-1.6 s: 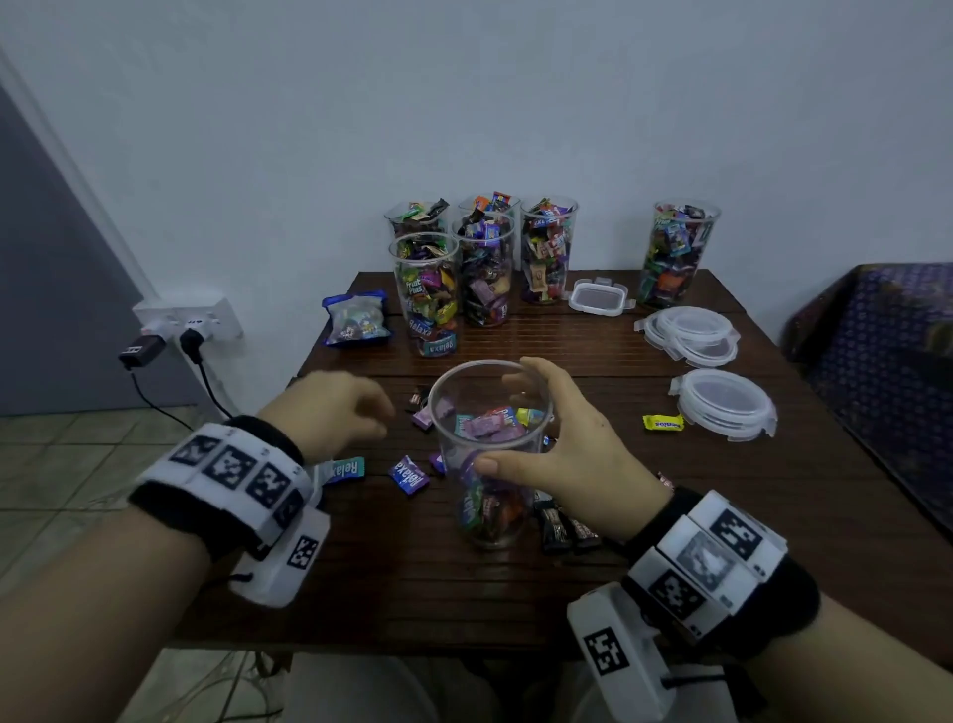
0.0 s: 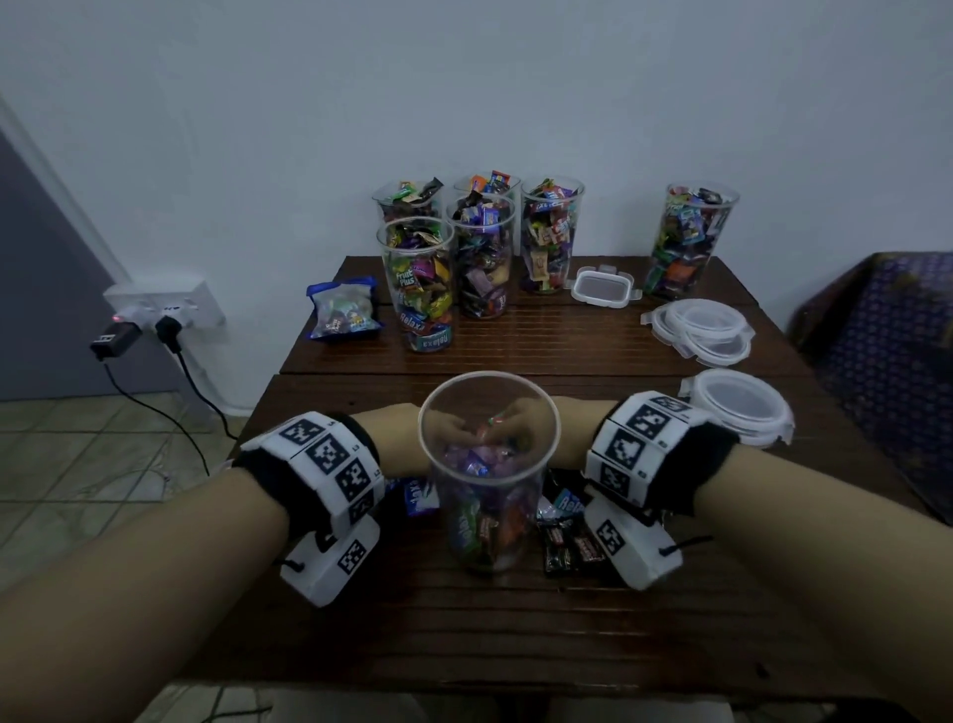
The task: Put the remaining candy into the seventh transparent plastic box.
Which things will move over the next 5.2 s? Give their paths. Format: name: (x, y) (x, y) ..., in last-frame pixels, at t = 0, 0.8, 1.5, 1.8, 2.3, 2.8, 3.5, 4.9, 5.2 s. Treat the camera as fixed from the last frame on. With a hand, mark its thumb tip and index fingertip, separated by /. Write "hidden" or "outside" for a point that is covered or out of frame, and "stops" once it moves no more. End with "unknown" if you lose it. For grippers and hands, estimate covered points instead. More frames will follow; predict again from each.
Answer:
tall clear plastic container, partly filled with candy: (488, 471) (488, 471) (488, 471) (488, 471) (488, 471) (488, 471) (499, 454) (564, 364) (564, 364)
bunch of assorted wrapped candies: (554, 514) (562, 538) (561, 543) (561, 543) (561, 543) (561, 543) (561, 543) (561, 543) (536, 519)
handful of tan and dark wrapped candies: hidden hidden (588, 444) (581, 378) (490, 379) hidden hidden hidden hidden
left hand: (440, 470)/(468, 441) (435, 507)/(463, 473) (414, 447)/(426, 457) (425, 406)/(432, 408) (429, 351)/(441, 348) (477, 349)/(494, 347) (464, 314)/(483, 301) (474, 466)/(505, 439) (459, 485)/(479, 446)
right hand: (503, 471)/(489, 452) (560, 510)/(521, 468) (590, 446)/(580, 442) (588, 378)/(570, 376) (508, 384)/(482, 376) (496, 438)/(515, 321) (496, 466)/(518, 351) (621, 442)/(645, 423) (546, 501)/(554, 436)

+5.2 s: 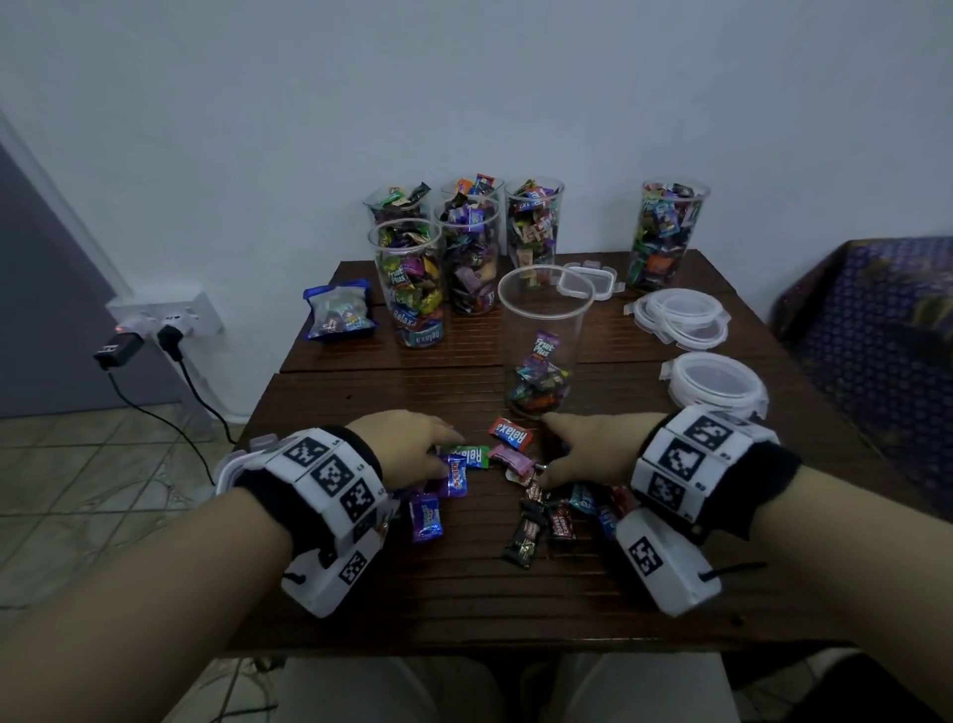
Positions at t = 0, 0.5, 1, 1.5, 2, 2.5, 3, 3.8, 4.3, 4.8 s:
tall clear plastic container, partly filled with candy: (542, 341) (542, 341) (542, 341) (542, 341) (542, 341) (542, 341) (536, 338) (503, 361) (495, 355) (495, 355)
bunch of assorted wrapped candies: (521, 484) (485, 477) (498, 468) (512, 460) (536, 479) stops
handful of blue and purple wrapped candies: hidden hidden hidden (472, 444) (473, 385) (472, 344) (477, 274) (502, 376) stops
left hand: (453, 466)/(472, 431) (437, 528)/(475, 433) (461, 465)/(482, 443) (464, 438)/(471, 436) (472, 380)/(478, 373) (472, 334)/(475, 328) (476, 265)/(478, 257) (506, 288)/(518, 274) (464, 342)/(471, 310) (417, 489)/(424, 453)
right hand: (535, 477)/(542, 419) (527, 541)/(481, 441) (522, 485)/(501, 462) (529, 435)/(519, 428) (524, 318)/(507, 303) (535, 268)/(521, 251) (513, 324)/(561, 265) (478, 346)/(514, 282) (573, 391)/(571, 357) (641, 524)/(613, 446)

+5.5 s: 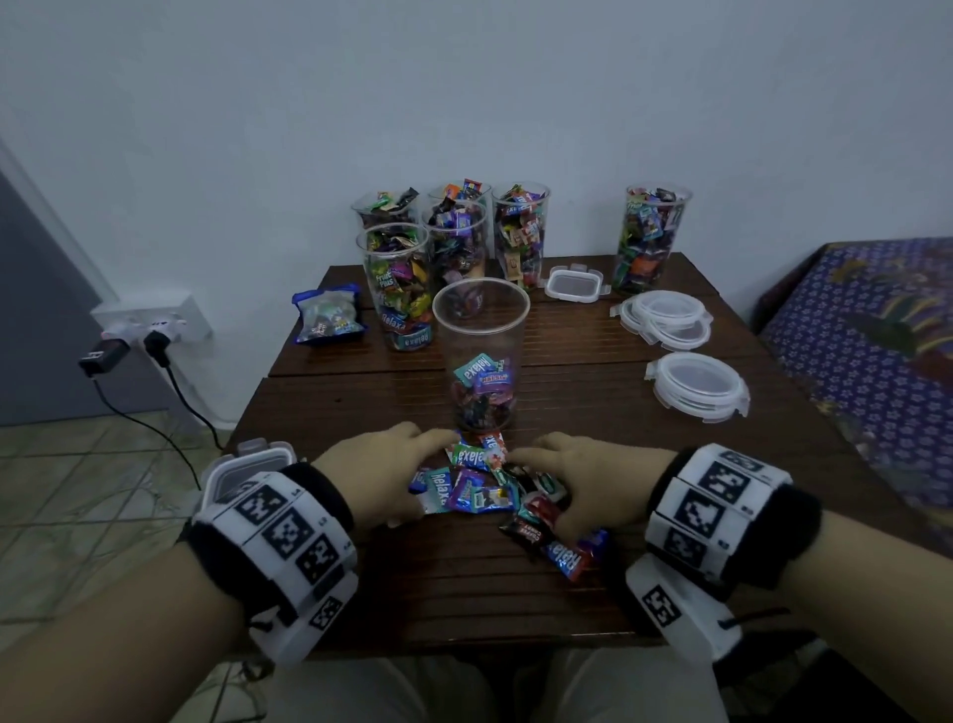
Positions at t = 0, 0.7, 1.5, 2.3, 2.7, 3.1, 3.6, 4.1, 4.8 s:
tall clear plastic container, partly filled with candy: (481, 358) (481, 358) (481, 358) (481, 358) (481, 358) (485, 354) (484, 353) (428, 355) (381, 370)
bunch of assorted wrapped candies: (497, 489) (490, 491) (493, 493) (493, 493) (493, 493) (493, 493) (493, 493) (493, 493) (475, 444)
handful of blue wrapped candies: hidden hidden (428, 419) (415, 282) (420, 276) (454, 270) hidden hidden hidden
handful of dark wrapped candies: hidden hidden (556, 436) (490, 264) hidden hidden hidden hidden hidden
left hand: (418, 509)/(460, 435) (434, 482)/(460, 479) (426, 429)/(441, 427) (430, 306)/(443, 291) (436, 297)/(448, 282) (482, 280)/(477, 266) (520, 343)/(445, 264) (449, 339)/(395, 279) (397, 355)/(343, 294)
right hand: (552, 533)/(499, 451) (549, 501)/(506, 488) (557, 439)/(554, 436) (488, 279)/(484, 269) (480, 276)/(470, 269) (466, 339)/(498, 279) (480, 350)/(496, 293) (482, 394)/(502, 397) (390, 525)/(384, 491)

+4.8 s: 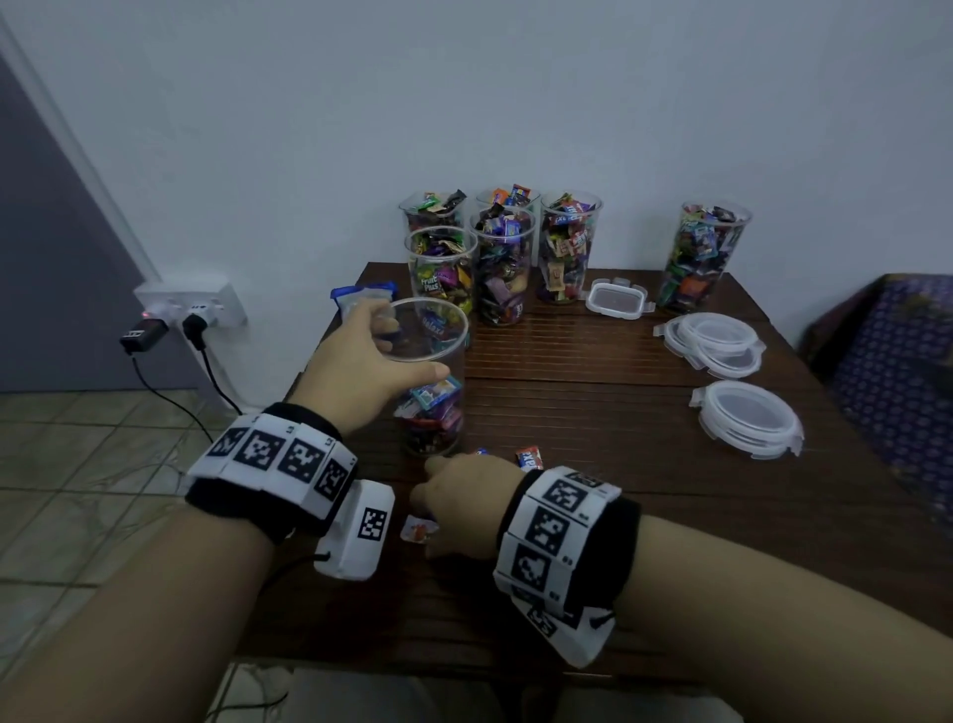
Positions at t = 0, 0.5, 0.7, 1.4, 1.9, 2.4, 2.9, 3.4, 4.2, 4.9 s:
tall clear plastic container, partly filled with candy: (424, 379) (428, 385) (428, 386) (427, 385) (442, 394) (459, 394) (467, 391) (462, 391) (466, 392) (483, 397)
bunch of assorted wrapped candies: (514, 462) (534, 525) (515, 468) (532, 539) (562, 523) (613, 550) (613, 550) (613, 550) (538, 528) (617, 523)
left hand: (444, 367)/(391, 298) (449, 370)/(393, 302) (455, 374)/(394, 305) (457, 375)/(393, 304) (473, 383)/(412, 312) (486, 383)/(427, 312) (494, 378)/(436, 307) (494, 376)/(437, 307) (494, 381)/(437, 307) (513, 387)/(455, 312)
right hand: (424, 539)/(418, 502) (493, 472)/(483, 460) (431, 557)/(404, 534) (494, 531)/(468, 464) (562, 541)/(515, 491) (580, 469)/(566, 456) (493, 306)/(479, 284) (444, 318)/(436, 308) (503, 503)/(478, 477) (588, 453)/(579, 437)

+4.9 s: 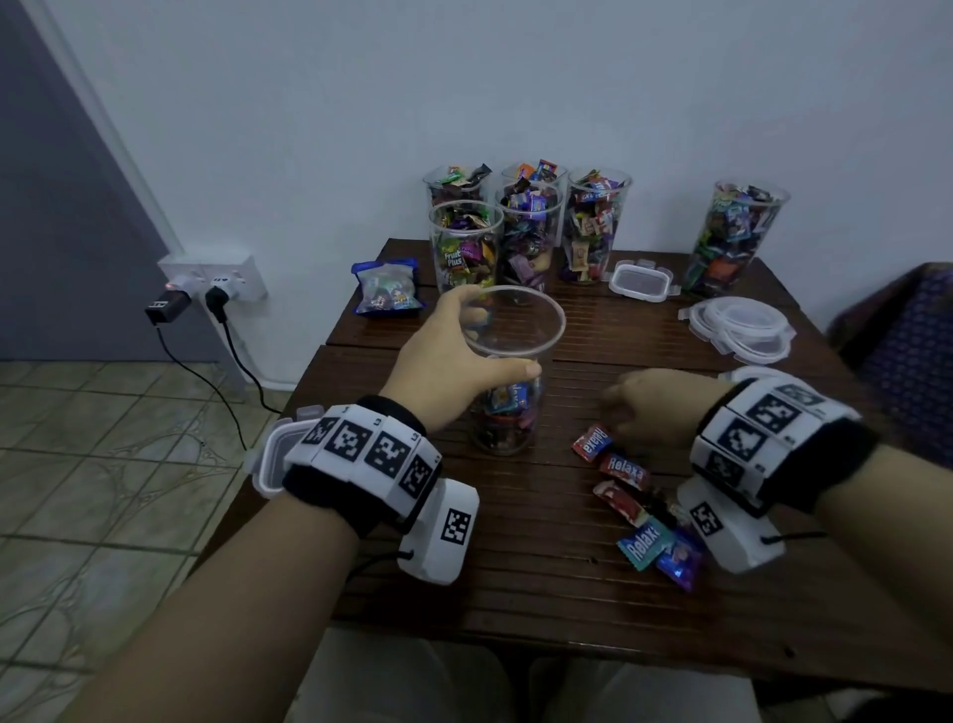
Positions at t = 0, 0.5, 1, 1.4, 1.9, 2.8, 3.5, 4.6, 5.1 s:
tall clear plastic container, partly filled with candy: (508, 371) (541, 378) (568, 384) (568, 385) (567, 386) (568, 385) (565, 386) (531, 328) (523, 312)
bunch of assorted wrapped candies: (636, 504) (647, 520) (620, 515) (617, 527) (632, 499) (604, 289) (561, 421) hidden hidden
left hand: (539, 363)/(481, 286) (575, 372)/(514, 290) (603, 375)/(542, 291) (603, 374)/(541, 291) (601, 377)/(538, 292) (602, 372)/(540, 291) (603, 375)/(543, 291) (401, 261)/(383, 280) unknown
right hand: (610, 433)/(600, 417) (637, 478)/(584, 452) (651, 541)/(564, 492) (630, 525)/(579, 495) (651, 496)/(606, 467) (607, 292)/(577, 258) (576, 305)/(574, 272) (507, 303)/(559, 252) (498, 298)/(548, 248)

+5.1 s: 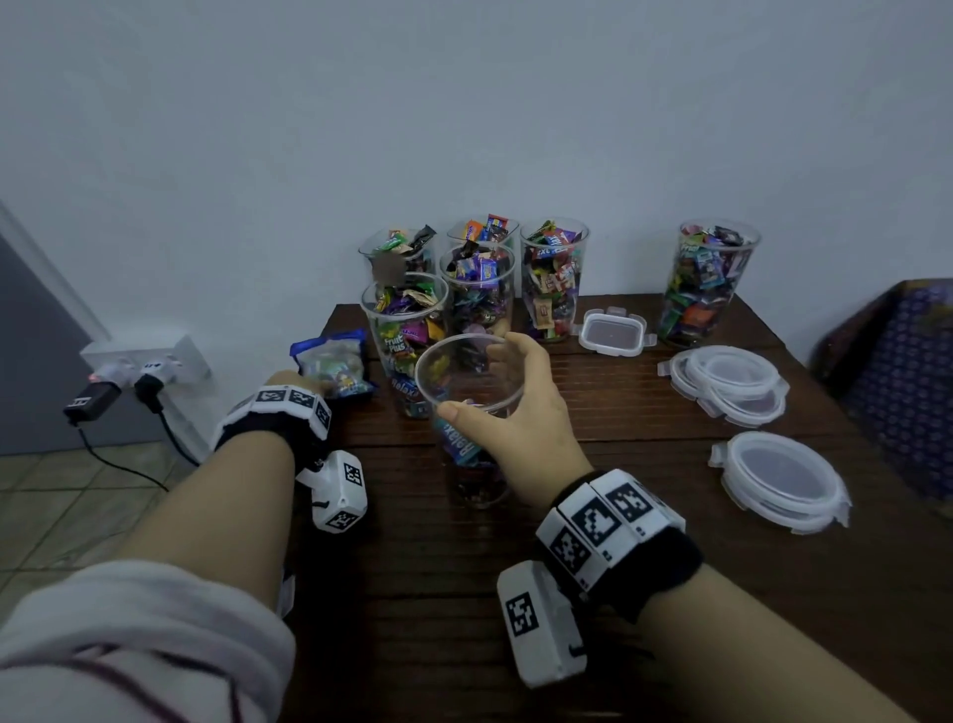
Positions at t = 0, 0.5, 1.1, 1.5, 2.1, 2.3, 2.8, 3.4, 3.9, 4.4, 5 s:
tall clear plastic container, partly filled with candy: (475, 419) (470, 426) (476, 493) (498, 599) outside stops
blue and clear candy bag: (327, 380) (320, 385) (294, 346) (449, 442) (493, 512) (449, 606) (365, 623) (378, 632) (331, 577) (414, 353) (607, 398)
right hand: (443, 404)/(500, 330) (440, 399)/(497, 329) (442, 431)/(510, 351) (461, 505)/(514, 397) (570, 417)/(565, 415) (510, 422)/(549, 469) (389, 498)/(373, 531) (448, 453)/(465, 518) (423, 401)/(428, 475) (523, 323)/(423, 386) (606, 346)/(595, 337)

